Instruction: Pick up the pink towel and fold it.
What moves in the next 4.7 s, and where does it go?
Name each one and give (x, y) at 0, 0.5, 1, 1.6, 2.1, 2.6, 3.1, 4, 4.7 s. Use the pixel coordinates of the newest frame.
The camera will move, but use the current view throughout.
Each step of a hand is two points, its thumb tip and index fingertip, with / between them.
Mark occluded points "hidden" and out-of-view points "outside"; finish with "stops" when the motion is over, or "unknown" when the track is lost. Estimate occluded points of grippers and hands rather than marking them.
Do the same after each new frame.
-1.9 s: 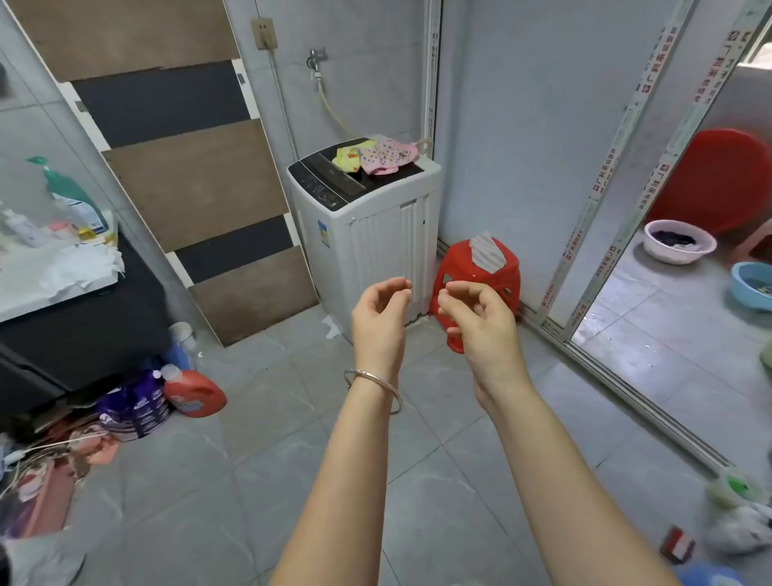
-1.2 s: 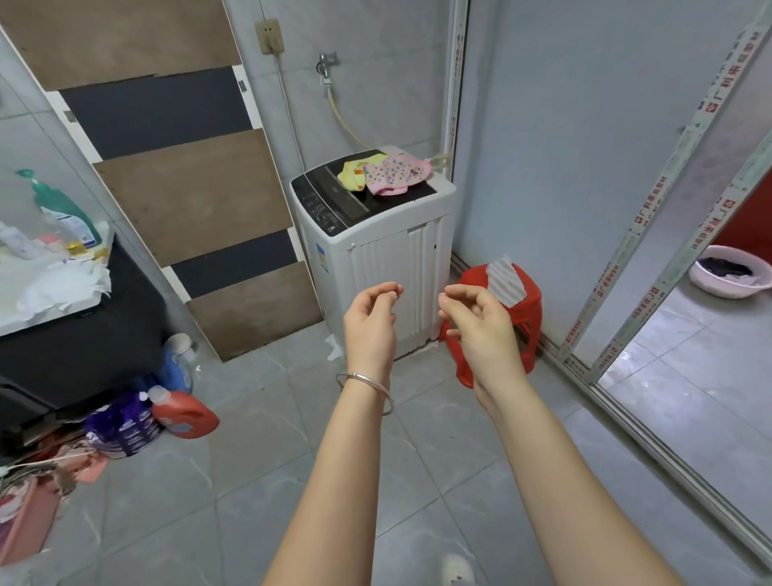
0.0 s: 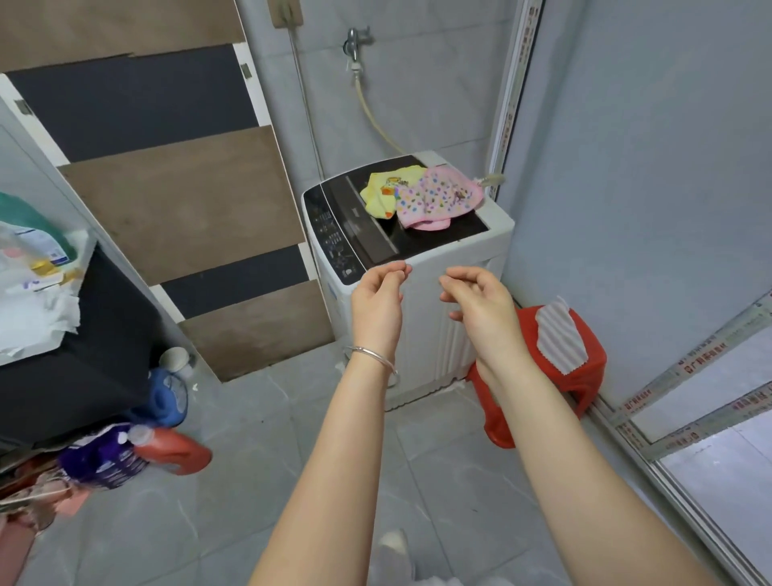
pink polka-dot towel: (438, 197) (438, 197) (438, 197) (438, 193) (437, 194) (410, 193) (404, 164) (405, 181) (396, 198)
left hand: (399, 273)/(412, 264) (376, 216)/(387, 207) (397, 172)/(400, 164) (396, 182)/(398, 175) (389, 176)/(390, 171) (409, 161)/(393, 148) (371, 138)/(362, 131) (367, 121)/(368, 128) (384, 154)/(378, 155)
right hand: (443, 276)/(443, 268) (415, 215)/(415, 209) (427, 170)/(427, 165) (419, 207)/(418, 193) (417, 200)/(413, 196) (404, 132)/(401, 133) (399, 86)/(401, 96) (415, 102)/(414, 108) (380, 141)/(378, 132)

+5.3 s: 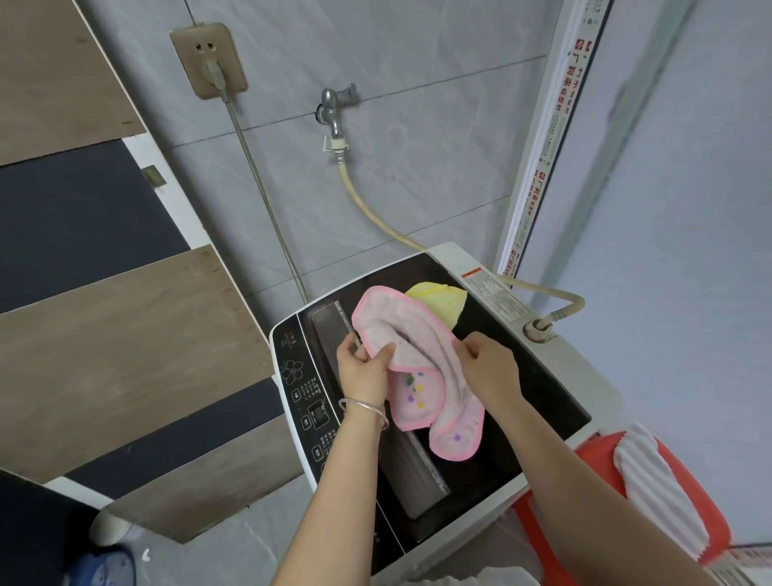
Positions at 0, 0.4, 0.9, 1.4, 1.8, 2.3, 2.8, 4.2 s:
pink polka-dot towel: (421, 369) (426, 356) (427, 365) (428, 364) (433, 362) (449, 329) (431, 335) (438, 348)
left hand: (392, 347)/(361, 336) (389, 328)/(395, 322) (394, 301)/(406, 301) (395, 289)/(421, 313) (434, 339)/(416, 318) (401, 356)/(411, 365) (347, 324)/(352, 323) (349, 321)/(352, 319)
right hand: (456, 340)/(458, 356) (442, 323)/(429, 318) (423, 317)/(412, 311) (415, 308)/(417, 298) (428, 291)/(422, 287) (489, 233)/(489, 238) (507, 247)/(501, 249) (507, 272)/(508, 277)

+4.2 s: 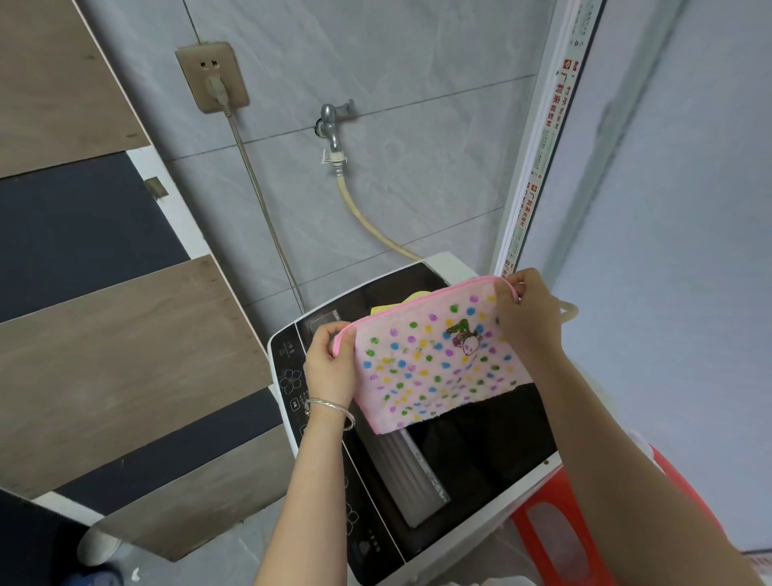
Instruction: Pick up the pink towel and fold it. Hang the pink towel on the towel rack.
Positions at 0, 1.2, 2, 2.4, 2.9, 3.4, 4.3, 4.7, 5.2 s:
pink polka-dot towel: (437, 354) (414, 354) (424, 337) (439, 336) (481, 356) (535, 367) (645, 563) outside hidden
left hand: (350, 328)/(353, 327) (398, 311)/(383, 296) (415, 340)/(415, 335) (411, 334)/(414, 332) (454, 330)/(445, 324) (506, 349)/(459, 315) (620, 513)/(627, 458) outside unknown
right hand: (504, 280)/(504, 285) (420, 327)/(400, 324) (425, 303)/(435, 292) (464, 288)/(464, 282) (490, 323)/(505, 287) (547, 338)/(553, 302) (712, 555)/(745, 512) outside unknown

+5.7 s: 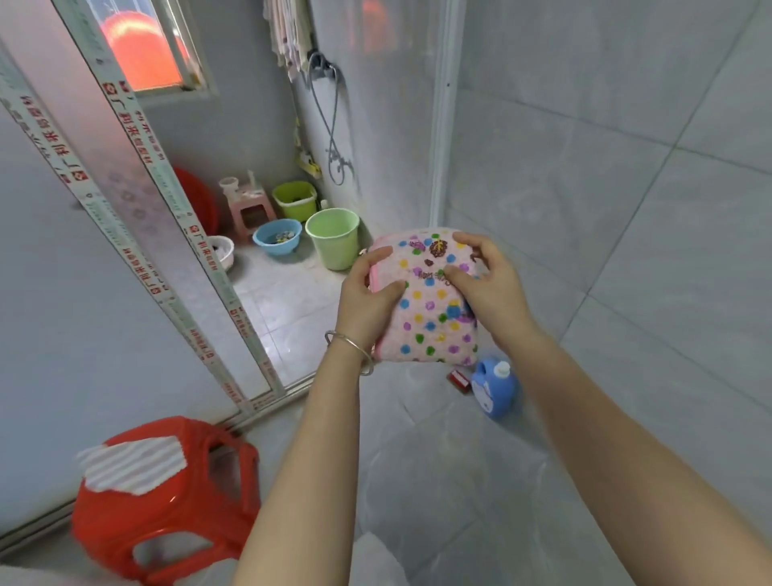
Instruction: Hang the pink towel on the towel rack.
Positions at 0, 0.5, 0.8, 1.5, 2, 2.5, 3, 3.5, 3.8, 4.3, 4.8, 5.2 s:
pink polka-dot towel: (425, 298) (475, 199) (475, 157) (550, 46) outside outside outside outside outside outside outside outside
left hand: (403, 285)/(395, 253) (462, 200)/(464, 171) (475, 157)/(479, 129) (558, 54)/(571, 15) outside outside outside outside outside outside outside outside
right hand: (448, 266)/(451, 236) (505, 183)/(518, 167) (512, 142)/(529, 130) (596, 33)/(628, 4) outside outside outside outside outside outside outside outside

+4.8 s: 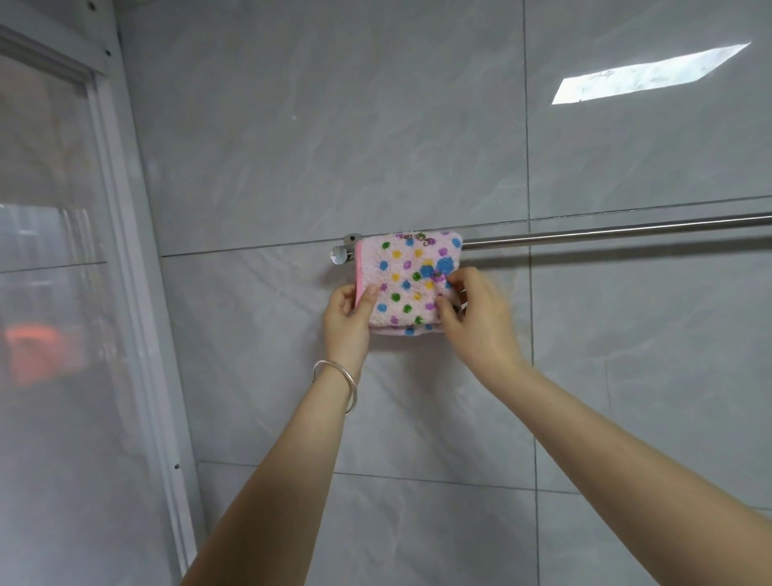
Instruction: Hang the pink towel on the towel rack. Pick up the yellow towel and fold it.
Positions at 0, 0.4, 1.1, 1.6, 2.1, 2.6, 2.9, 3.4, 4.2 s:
pink polka-dot towel: (408, 282) (407, 282) (416, 282) (451, 310) (451, 310) (451, 310) hidden hidden hidden
left hand: (373, 287)/(368, 288) (375, 294)/(374, 299) (386, 299)/(376, 301) (384, 326)/(354, 308) (333, 482)/(320, 446) unknown
right hand: (440, 294)/(447, 280) (442, 288)/(444, 275) (430, 311)/(449, 278) (440, 352)/(443, 321) (412, 476)/(411, 434) unknown

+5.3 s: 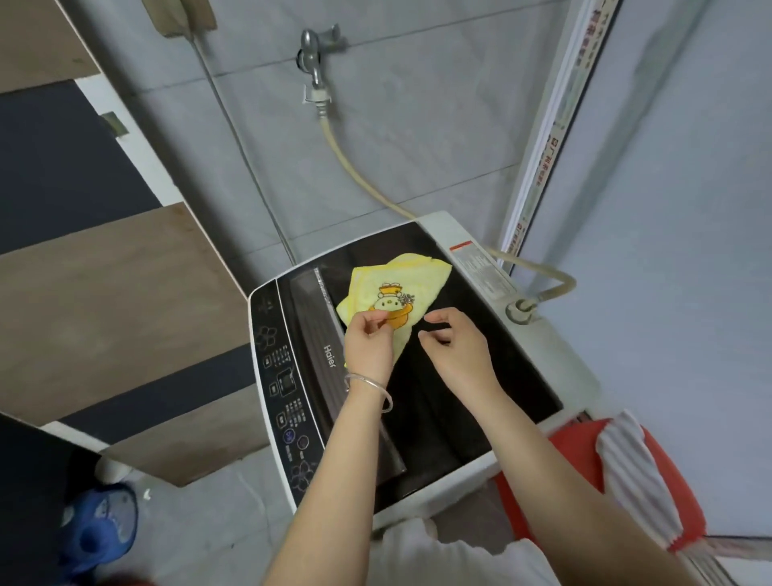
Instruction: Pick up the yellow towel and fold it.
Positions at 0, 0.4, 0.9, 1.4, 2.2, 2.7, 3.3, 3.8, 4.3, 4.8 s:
yellow cartoon towel: (393, 301) (389, 305) (391, 295) (394, 308) (390, 294) (393, 281) (416, 323) (431, 333) (430, 333) (423, 328)
left hand: (386, 325)/(390, 314) (370, 340)/(360, 319) (380, 316)/(387, 307) (403, 298)/(405, 307) (350, 218)/(362, 225) (291, 223)/(302, 230) (333, 264)/(338, 266) (370, 321)/(363, 313) (375, 323)/(368, 332) (357, 292)/(361, 298)
right hand: (422, 330)/(424, 313) (384, 341)/(389, 317) (375, 337)/(381, 325) (414, 265)/(408, 276) (420, 303)/(418, 303) (464, 238)/(468, 238) (476, 248)/(470, 265) (461, 298)/(481, 283) (467, 358)/(487, 356) (480, 327)/(477, 333)

